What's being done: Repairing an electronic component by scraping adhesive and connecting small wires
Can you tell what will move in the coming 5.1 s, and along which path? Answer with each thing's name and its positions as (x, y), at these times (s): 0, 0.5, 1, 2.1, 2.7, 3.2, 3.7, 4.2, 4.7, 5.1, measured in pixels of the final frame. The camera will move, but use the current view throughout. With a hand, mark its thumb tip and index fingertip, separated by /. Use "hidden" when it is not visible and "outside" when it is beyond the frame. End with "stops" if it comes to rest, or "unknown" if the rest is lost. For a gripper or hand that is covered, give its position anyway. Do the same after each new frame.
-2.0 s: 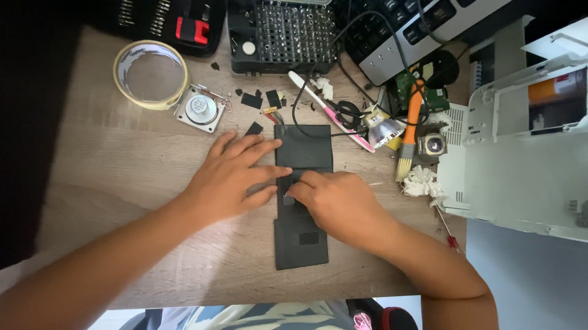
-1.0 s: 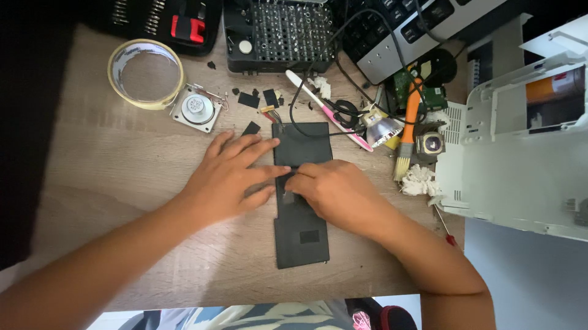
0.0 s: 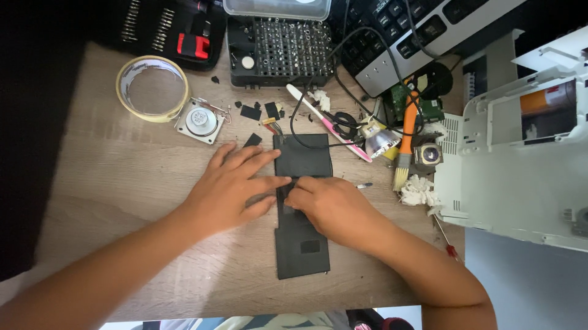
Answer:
right hand: (296, 202)/(293, 205) (297, 202)/(294, 205) (298, 202)/(293, 204) (298, 202)/(293, 203) (298, 202)/(292, 203) (294, 203)/(293, 203) (306, 208)/(293, 206) (306, 202)/(296, 201) stops

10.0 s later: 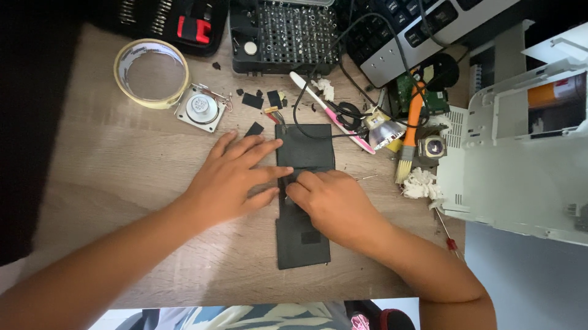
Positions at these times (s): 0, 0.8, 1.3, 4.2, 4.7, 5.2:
small metal precision screwdriver: (363, 180) (363, 179) (362, 181) hidden (330, 188) (293, 210)
right hand: (301, 193)/(295, 193) (301, 196)/(296, 197) (297, 196)/(292, 196) (284, 152)/(280, 147) (278, 199)/(270, 192) (301, 212)/(292, 202)

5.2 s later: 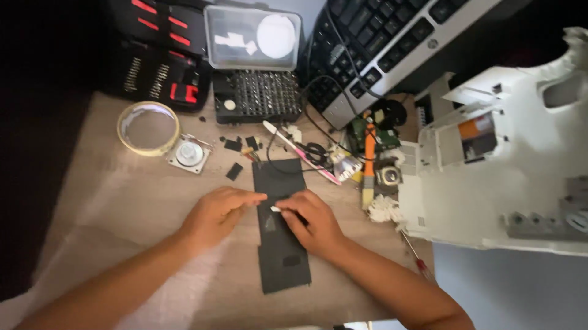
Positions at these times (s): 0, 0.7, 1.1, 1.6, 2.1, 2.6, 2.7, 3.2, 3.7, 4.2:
small metal precision screwdriver: (277, 209) (315, 204) (341, 190) (331, 190) (327, 188) stops
left hand: (246, 206)/(263, 197) (275, 230)/(275, 186) (277, 228)/(276, 183) (276, 226)/(276, 182) (277, 226)/(277, 182) (282, 242)/(278, 174) stops

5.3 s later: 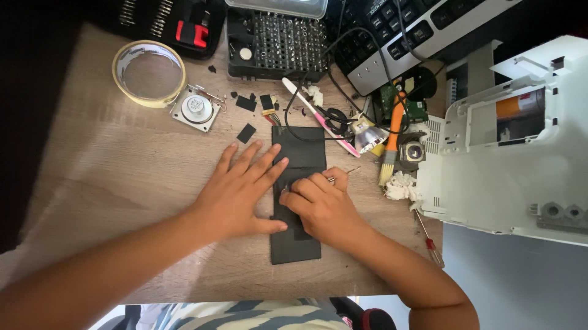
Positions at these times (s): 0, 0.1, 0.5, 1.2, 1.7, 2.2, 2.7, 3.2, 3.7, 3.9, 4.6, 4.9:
small metal precision screwdriver: (332, 180) (332, 181) (325, 178) (322, 180) (322, 180) (322, 178) (322, 180) (326, 189) (326, 189) (325, 190) (288, 188) (287, 188)
left hand: (285, 230)/(285, 161) (285, 229)/(285, 160) (285, 226)/(284, 165) (283, 197)/(277, 193) (279, 192)/(274, 190) (257, 158)/(258, 137) (275, 187)/(272, 176) (281, 217)/(281, 178) stops
right hand: (293, 197)/(286, 201) (293, 197)/(287, 202) (299, 187)/(290, 183) (296, 188)/(288, 186) (300, 183)/(291, 182) (299, 184)/(292, 183) (298, 184)/(291, 181) (297, 189)/(293, 185) stops

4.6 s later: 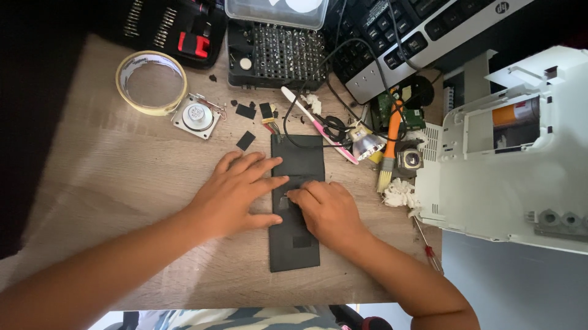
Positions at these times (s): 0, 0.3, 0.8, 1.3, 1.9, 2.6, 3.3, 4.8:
small metal precision screwdriver: (288, 194) (288, 194) (288, 194) (326, 192) (286, 197) (286, 197) (336, 185) (335, 203)
right hand: (299, 196)/(292, 194) (297, 197)/(292, 194) (296, 196)/(292, 194) (301, 191)/(295, 188) (298, 201)/(291, 199) (300, 204)/(290, 199) (294, 197)/(288, 197) (337, 207)/(332, 197)

